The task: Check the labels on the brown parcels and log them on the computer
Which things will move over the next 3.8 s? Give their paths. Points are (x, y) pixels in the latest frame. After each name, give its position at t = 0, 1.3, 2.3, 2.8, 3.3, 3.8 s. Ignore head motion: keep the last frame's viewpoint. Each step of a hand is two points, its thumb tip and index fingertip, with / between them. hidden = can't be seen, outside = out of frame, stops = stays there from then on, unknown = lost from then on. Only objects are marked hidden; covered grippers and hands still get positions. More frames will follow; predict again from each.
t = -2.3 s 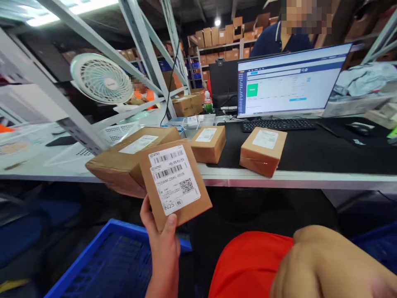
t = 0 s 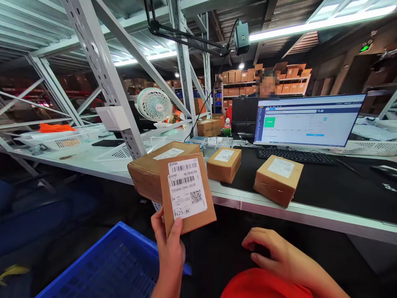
small brown parcel with white label: (187, 193) (195, 204) (202, 207) stops
left hand: (177, 215)/(166, 209) (181, 228)/(171, 214) (195, 232)/(180, 217) stops
right hand: (256, 256)/(245, 251) (231, 243)/(226, 207) (218, 235)/(216, 201) stops

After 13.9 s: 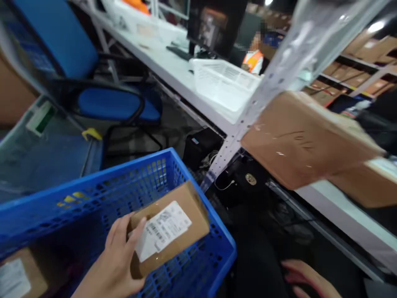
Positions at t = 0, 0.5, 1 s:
wider brown parcel with white label: (167, 229) outside outside
left hand: (140, 260)/(145, 221) outside/(354, 274) unknown
right hand: (294, 284)/(282, 263) outside/(360, 253) unknown

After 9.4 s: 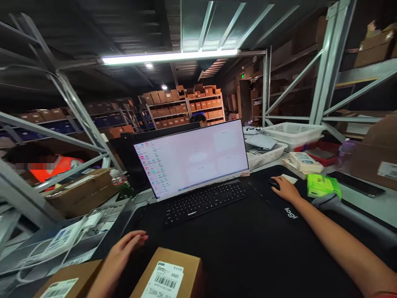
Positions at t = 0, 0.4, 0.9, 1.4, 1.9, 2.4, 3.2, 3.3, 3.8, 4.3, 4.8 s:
left hand: (146, 226)/(148, 227) (178, 232)/(180, 226) (182, 230)/(184, 215) (183, 227)/(182, 214) stops

